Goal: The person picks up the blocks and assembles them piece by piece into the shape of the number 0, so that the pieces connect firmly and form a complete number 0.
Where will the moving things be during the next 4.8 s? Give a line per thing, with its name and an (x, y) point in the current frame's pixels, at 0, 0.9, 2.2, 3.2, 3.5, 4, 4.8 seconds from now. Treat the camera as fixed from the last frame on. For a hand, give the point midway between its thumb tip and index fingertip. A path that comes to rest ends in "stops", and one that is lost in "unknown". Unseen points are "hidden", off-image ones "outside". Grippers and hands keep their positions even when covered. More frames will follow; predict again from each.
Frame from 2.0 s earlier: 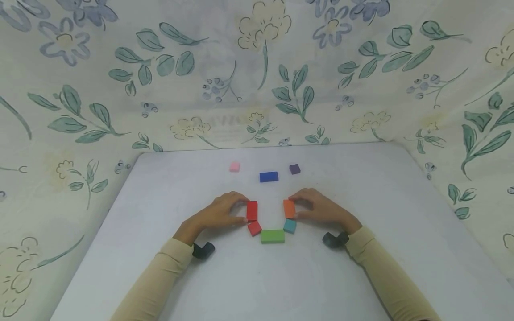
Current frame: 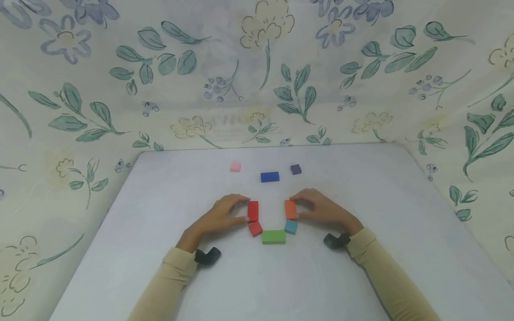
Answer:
left hand: (237, 209) (237, 210) (225, 190) (220, 166) (221, 166) (221, 167) (220, 173)

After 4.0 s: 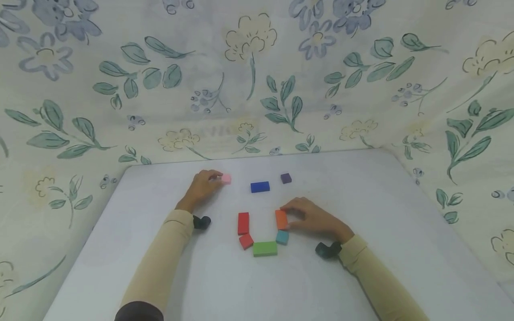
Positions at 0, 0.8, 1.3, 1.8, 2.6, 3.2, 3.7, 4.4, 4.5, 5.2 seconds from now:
small pink block: (226, 179) (225, 184) (238, 193) (245, 202) (246, 205) stops
left hand: (210, 178) (209, 184) (222, 193) (229, 201) (231, 204) stops

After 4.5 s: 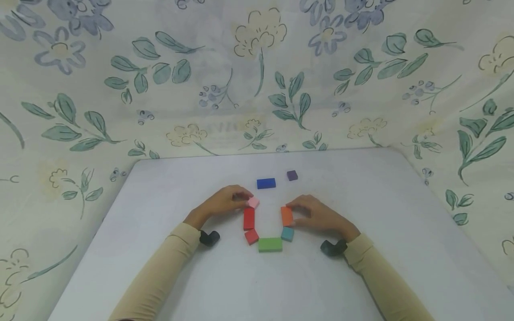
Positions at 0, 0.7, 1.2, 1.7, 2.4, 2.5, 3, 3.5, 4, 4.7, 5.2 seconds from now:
left hand: (238, 201) (238, 200) (235, 203) (233, 212) stops
right hand: (274, 215) (274, 216) (274, 215) (274, 215) (275, 215) (275, 215) (275, 215) (275, 214) (277, 207) (291, 174) (284, 173)

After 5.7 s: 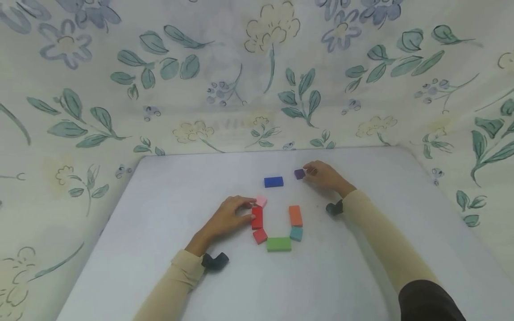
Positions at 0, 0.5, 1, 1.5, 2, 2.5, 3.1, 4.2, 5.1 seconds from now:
small purple block: (300, 174) (299, 174) (299, 175) (303, 173) (300, 182) (294, 190) (292, 195) (290, 200) (288, 200)
right hand: (291, 173) (291, 174) (290, 174) (293, 174) (291, 182) (284, 190) (282, 194) (279, 198) (278, 199)

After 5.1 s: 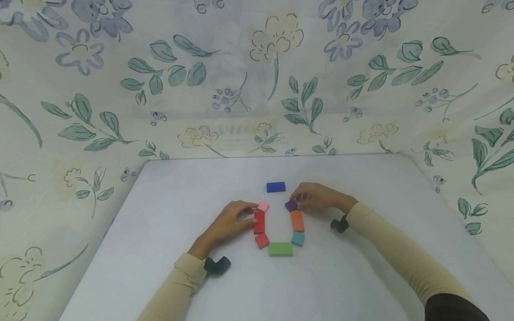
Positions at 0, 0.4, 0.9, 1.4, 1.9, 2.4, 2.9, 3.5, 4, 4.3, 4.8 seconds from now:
right hand: (280, 204) (280, 204) (280, 204) (281, 204) (282, 194) (273, 186) (263, 186) (262, 187) stops

